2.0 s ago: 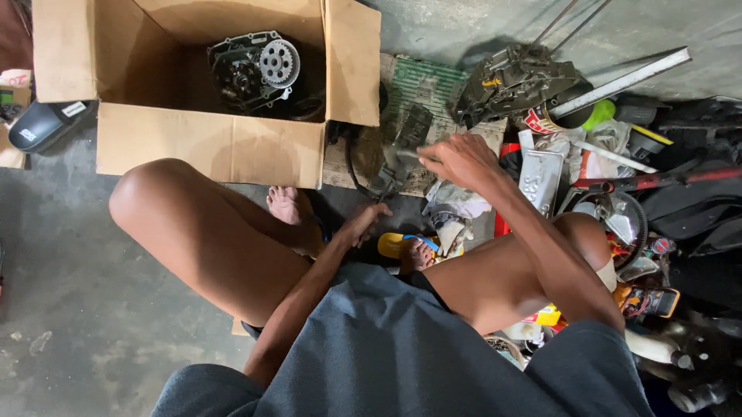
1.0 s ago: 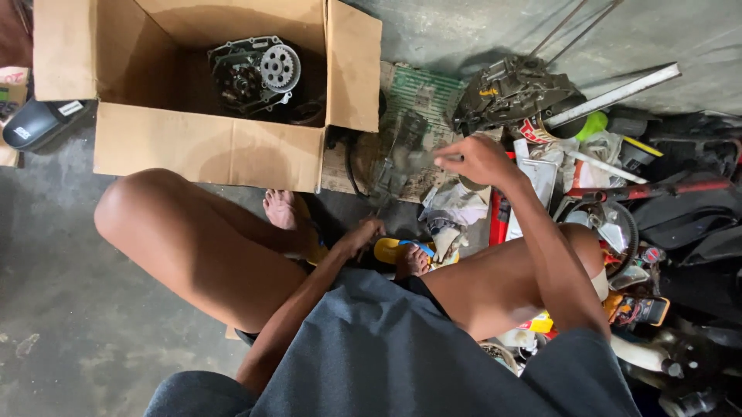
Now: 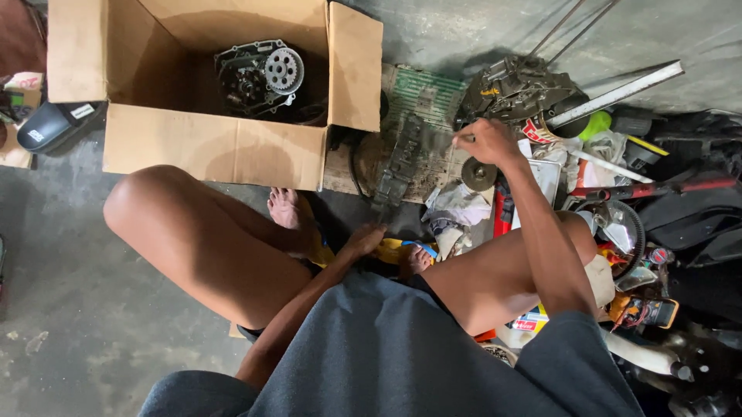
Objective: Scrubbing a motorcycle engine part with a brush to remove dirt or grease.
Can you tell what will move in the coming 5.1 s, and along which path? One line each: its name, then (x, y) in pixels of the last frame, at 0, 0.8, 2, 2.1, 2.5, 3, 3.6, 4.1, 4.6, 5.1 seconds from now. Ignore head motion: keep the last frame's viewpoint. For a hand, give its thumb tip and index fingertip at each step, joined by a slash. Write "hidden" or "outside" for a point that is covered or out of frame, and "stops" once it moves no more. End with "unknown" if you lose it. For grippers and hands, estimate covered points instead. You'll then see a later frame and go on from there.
small paintbrush: (446, 140) (443, 135) (443, 155) (444, 147) (446, 153) (427, 162) (430, 144) (434, 142) (441, 144) (443, 156)
left hand: (389, 228)/(383, 235) (372, 219)/(380, 225) (382, 225)/(371, 232) (380, 227)/(370, 232) (384, 227)/(372, 233) stops
right hand: (459, 135)/(460, 133) (452, 138)/(450, 134) (449, 153)/(451, 152) (450, 150)/(452, 149) (453, 153)/(453, 150) (435, 160)/(435, 157) (439, 145)/(435, 141) (442, 146)/(442, 141) (449, 144)/(450, 141) (452, 152)/(452, 151)

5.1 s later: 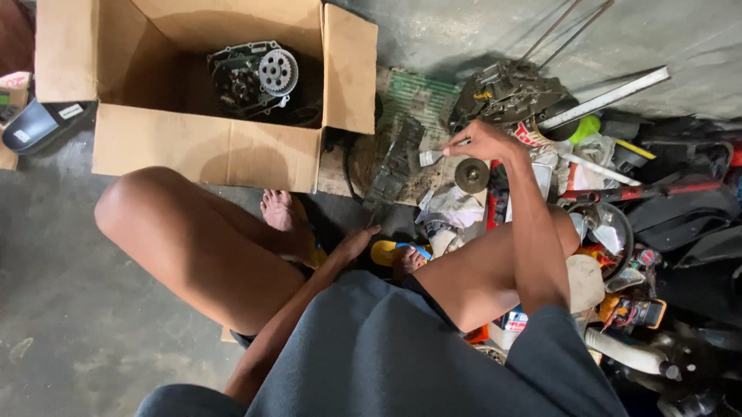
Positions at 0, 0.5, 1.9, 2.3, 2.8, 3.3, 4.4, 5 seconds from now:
small paintbrush: (439, 154) (445, 135) (433, 141) (438, 144) (439, 144) (444, 146) (433, 143) (440, 149)
right hand: (449, 150)/(449, 149) (456, 136)/(455, 133) (437, 143)/(439, 139) (442, 144)/(445, 141) (446, 145)/(446, 144) (449, 146)/(452, 144) (441, 142)/(442, 140) (443, 145)/(447, 150)

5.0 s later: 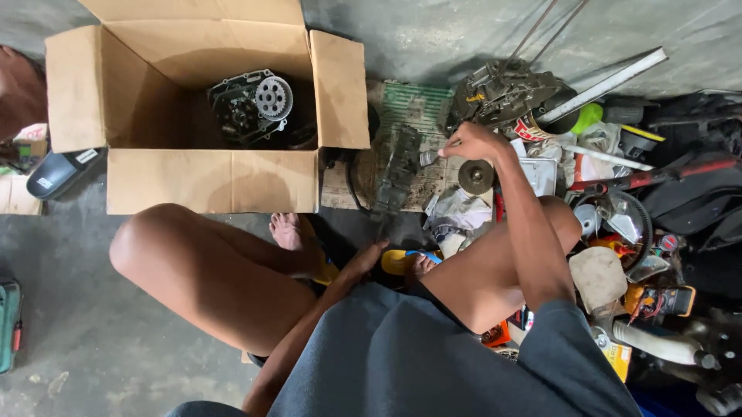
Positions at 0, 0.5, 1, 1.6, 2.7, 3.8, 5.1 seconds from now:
small paintbrush: (438, 154) (429, 155) (424, 151) (430, 142) (418, 143) (424, 141) (422, 135)
right hand: (440, 150)/(446, 155) (439, 150)/(445, 149) (435, 146)/(444, 143) (432, 132)/(436, 129) (430, 123)/(432, 135) (436, 122)/(440, 131) (433, 120)/(435, 126)

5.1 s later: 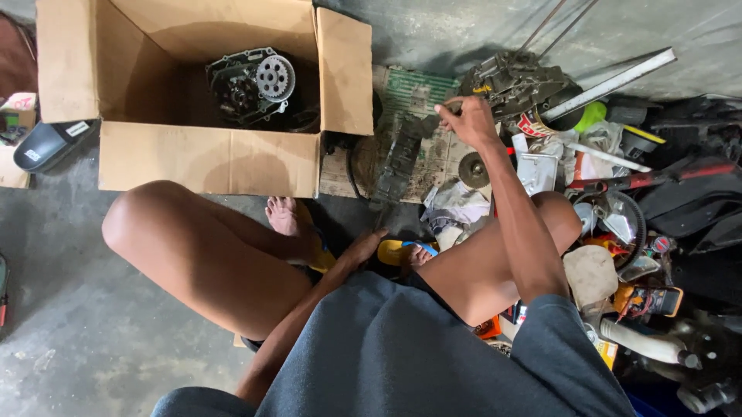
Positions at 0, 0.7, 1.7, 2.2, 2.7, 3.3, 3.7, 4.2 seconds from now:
small paintbrush: (437, 119) (438, 116) (432, 166) (434, 169) (444, 190) stops
right hand: (440, 109)/(441, 115) (435, 113)/(439, 112) (431, 164)/(445, 167) (438, 175)/(450, 168) (474, 140)/(474, 129) unknown

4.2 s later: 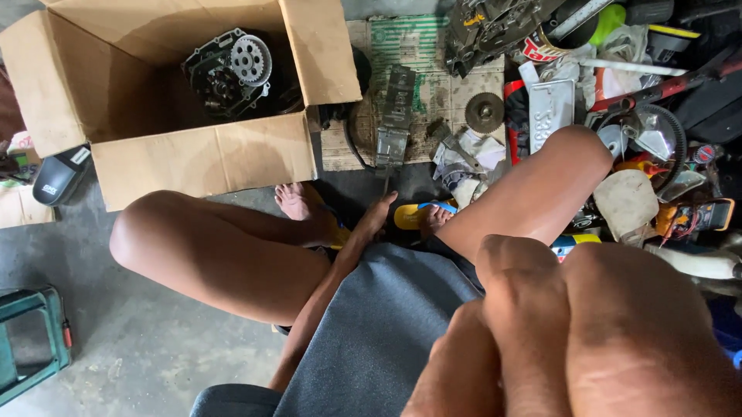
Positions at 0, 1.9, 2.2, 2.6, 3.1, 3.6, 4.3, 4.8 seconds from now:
greasy engine crankcase half: (394, 116) (392, 115) (392, 115) (386, 115) (387, 123) (381, 122) (384, 119) (376, 137)

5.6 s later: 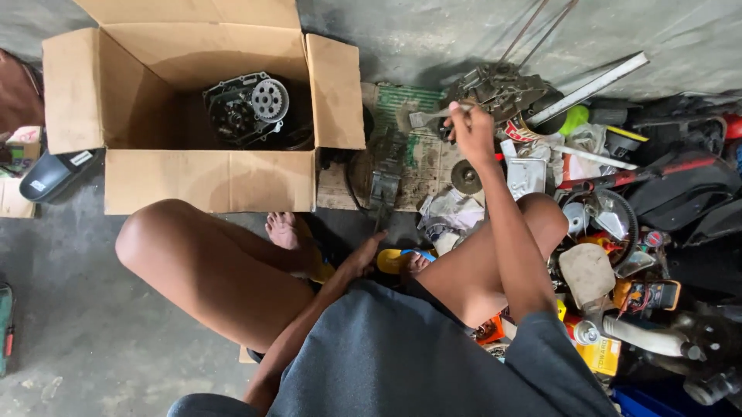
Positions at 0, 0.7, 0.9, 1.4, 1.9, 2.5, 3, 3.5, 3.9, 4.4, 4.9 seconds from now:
small paintbrush: (431, 117) (421, 128) (424, 129) (425, 127) (428, 126) (424, 133) (425, 134) (426, 129) (421, 140) (421, 134) (425, 129)
right hand: (452, 104)/(453, 117) (437, 108)/(433, 125) (436, 107)/(433, 124) (437, 112)/(436, 129) stops

